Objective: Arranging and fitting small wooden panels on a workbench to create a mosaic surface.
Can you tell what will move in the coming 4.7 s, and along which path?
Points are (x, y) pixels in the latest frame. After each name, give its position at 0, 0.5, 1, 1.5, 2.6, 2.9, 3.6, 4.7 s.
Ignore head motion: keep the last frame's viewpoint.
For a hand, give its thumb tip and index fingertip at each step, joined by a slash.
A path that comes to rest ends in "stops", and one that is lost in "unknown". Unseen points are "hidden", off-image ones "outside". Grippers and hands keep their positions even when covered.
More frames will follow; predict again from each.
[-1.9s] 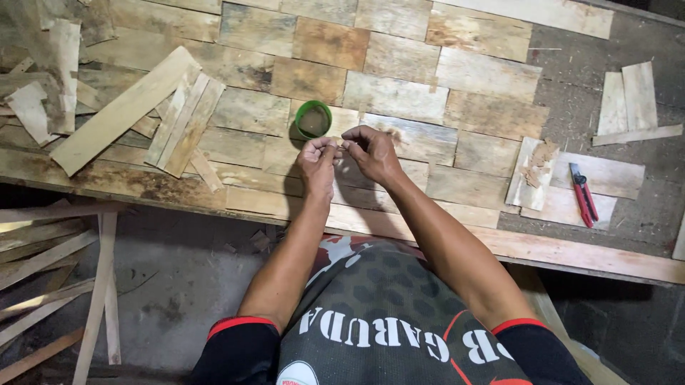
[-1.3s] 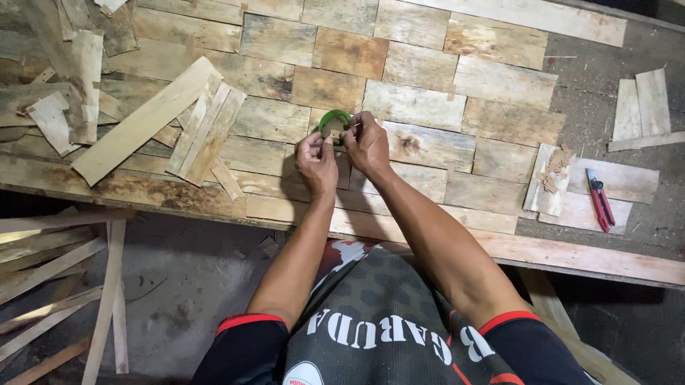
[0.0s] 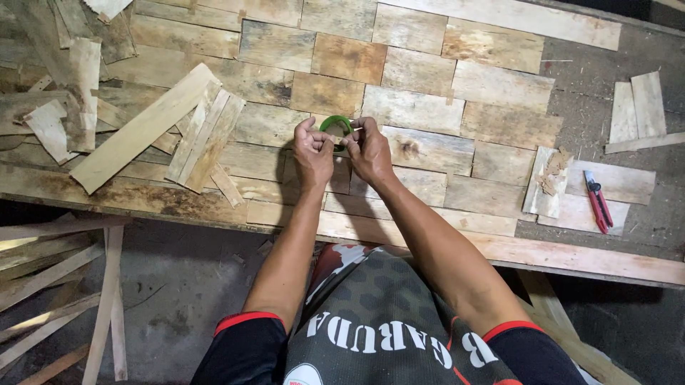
small brown tape piece: (335, 139) (334, 136) (326, 140) (375, 151) (451, 140) stops
left hand: (332, 137)/(315, 119) (331, 135)/(312, 118) (321, 140)/(314, 132) (372, 153)/(371, 149) (453, 164)/(450, 133) (453, 163)/(456, 133) (451, 165)/(460, 138) (453, 164)/(454, 132)
right hand: (347, 139)/(355, 125) (353, 161)/(338, 130) (345, 155)/(348, 132) (392, 151)/(391, 153) (471, 129)/(470, 132) (467, 129)/(470, 130) (466, 128)/(471, 125) (465, 140)/(477, 122)

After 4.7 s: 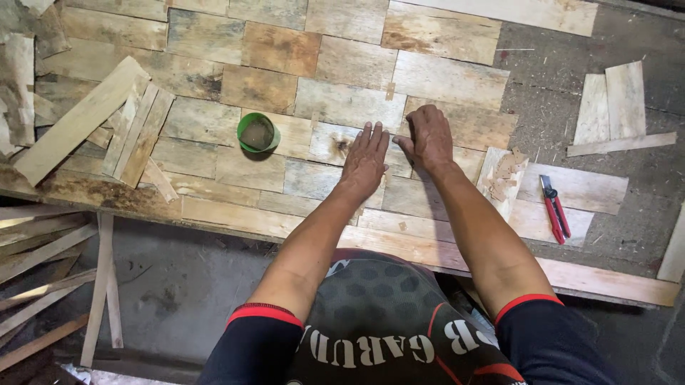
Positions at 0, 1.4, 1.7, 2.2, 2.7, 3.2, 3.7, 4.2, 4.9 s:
small brown tape piece: hidden hidden hidden (544, 155) (459, 170) (326, 169) (264, 156) (260, 149) (266, 147)
left hand: (387, 166)/(386, 130) (371, 208)/(365, 181) (371, 210)/(362, 182) (372, 211)/(364, 183) (382, 194)/(378, 178) (323, 170)/(324, 168) (262, 157)/(265, 154) (259, 148)/(250, 140) (256, 138)/(241, 133)
right hand: (397, 140)/(409, 119) (549, 158)/(552, 150) (538, 155)/(545, 147) (549, 158)/(553, 152) (459, 171)/(461, 164) (329, 171)/(329, 166) (270, 153)/(273, 142) (266, 144)/(276, 137) (276, 145)/(287, 135)

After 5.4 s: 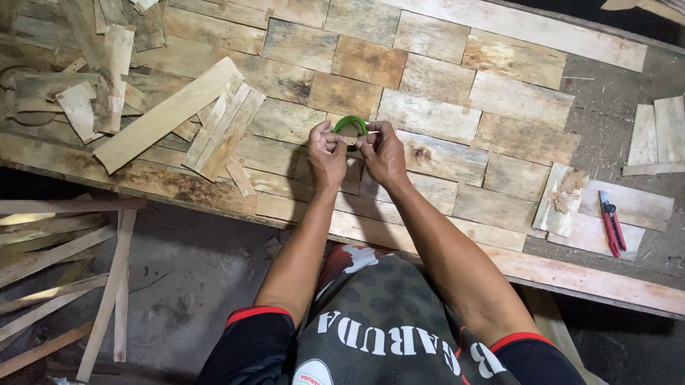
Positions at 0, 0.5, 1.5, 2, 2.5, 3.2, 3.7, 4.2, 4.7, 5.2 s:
small brown tape piece: (349, 141) (345, 136) (381, 157) (458, 185) (487, 178) (501, 109) (501, 98) (500, 95) (488, 78) (475, 75)
left hand: (345, 140)/(330, 121) (342, 135)/(327, 120) (374, 155)/(371, 151) (414, 147)/(409, 116) (427, 143)/(419, 108) (467, 120)/(462, 90) (471, 111)/(465, 84) (471, 110)/(466, 83) (471, 108)/(468, 82) (468, 110)/(472, 85)
right hand: (359, 143)/(369, 129) (364, 168)/(349, 134) (389, 155)/(388, 157) (464, 183)/(462, 184) (498, 172)/(497, 173) (507, 105)/(505, 99) (502, 98)/(502, 98) (502, 96)/(502, 87) (491, 78)/(491, 78) (473, 72)/(476, 76)

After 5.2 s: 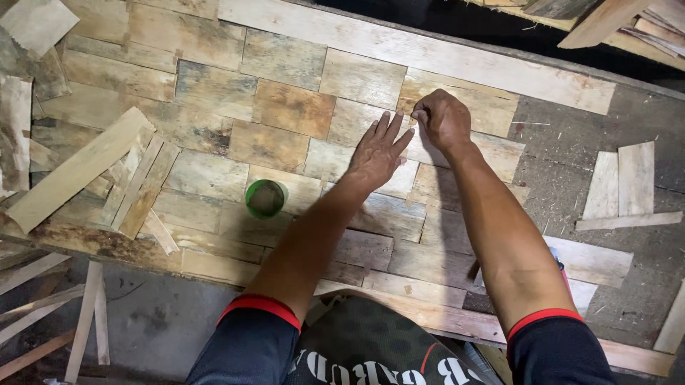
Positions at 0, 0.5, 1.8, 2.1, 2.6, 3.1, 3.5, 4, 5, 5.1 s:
small brown tape piece: (412, 119) (407, 118) (403, 113) (405, 118) (426, 114) stops
left hand: (405, 160)/(412, 128) (405, 161)/(411, 128) (403, 163)/(407, 123) (404, 163)/(403, 118) (404, 166)/(401, 122) (393, 190)/(389, 159) (355, 253)/(354, 248) (350, 264)/(348, 256) (360, 266)/(358, 257) (367, 264)/(366, 255)
right hand: (413, 113)/(418, 116) (412, 112)/(418, 114) (411, 108)/(428, 109) (409, 121)/(427, 107) (447, 168)/(453, 156) (445, 284)/(443, 277) (502, 279)/(514, 268) (514, 267)/(527, 260) (510, 273)/(517, 268) (498, 271)/(503, 265)

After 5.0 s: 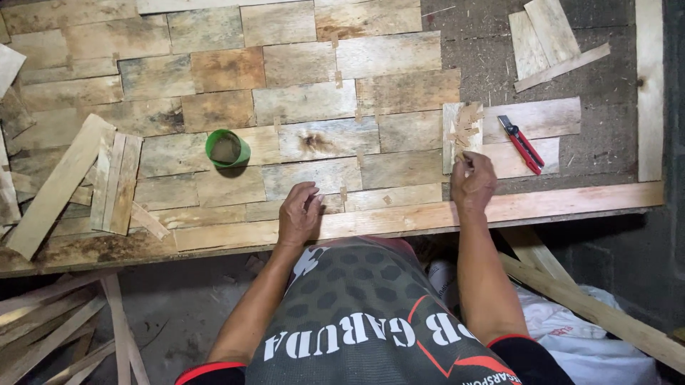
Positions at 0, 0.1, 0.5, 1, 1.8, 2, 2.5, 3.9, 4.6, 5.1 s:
small brown tape piece: (462, 156) (449, 158) (315, 178) (239, 176) (205, 161) (209, 158) (205, 163) (219, 178) (375, 163) (390, 154)
left hand: (321, 196)/(317, 190) (326, 192)/(324, 186) (323, 174)/(325, 171) (251, 168)/(253, 166) (230, 155)/(211, 152) (237, 149)/(216, 149) (221, 154)/(203, 150) (238, 173)/(235, 168) (334, 197)/(330, 187) (380, 201)/(383, 184)
right hand: (459, 162)/(463, 155) (445, 160)/(447, 153) (326, 180)/(327, 170) (261, 168)/(261, 165) (231, 150)/(237, 142) (228, 152)/(237, 144) (238, 153)/(241, 141) (246, 172)/(250, 171) (387, 155)/(388, 153) (394, 145)/(397, 143)

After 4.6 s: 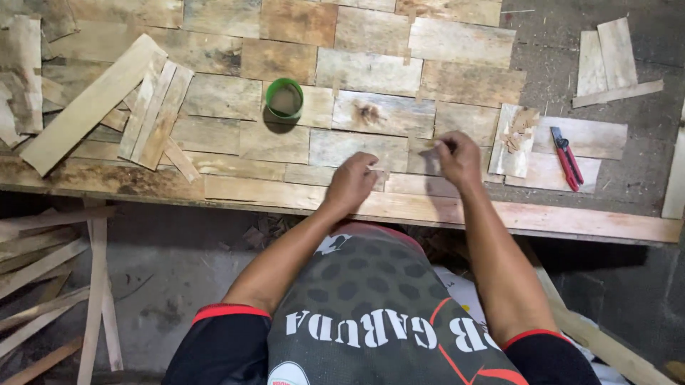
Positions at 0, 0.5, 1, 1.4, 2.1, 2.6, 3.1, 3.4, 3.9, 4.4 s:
small brown tape piece: (431, 143) (440, 141) (438, 139) (438, 140) (439, 140) (438, 141) (446, 138) stops
left hand: (377, 171)/(374, 161) (415, 187)/(422, 171) (424, 177)/(430, 164) (421, 176)/(432, 154) (423, 177)/(432, 158) (423, 185)/(431, 160) (404, 170)/(411, 151) (365, 184)/(362, 180) (372, 214)/(363, 215) (374, 220)/(367, 217)
right hand: (435, 142)/(436, 141) (438, 137)/(441, 135) (435, 136)/(440, 134) (434, 137)/(440, 138) (433, 136)/(446, 137) (432, 140)/(445, 136) (441, 149)/(448, 135) (466, 171)/(470, 162) (439, 200)/(441, 192) (426, 196)/(429, 191)

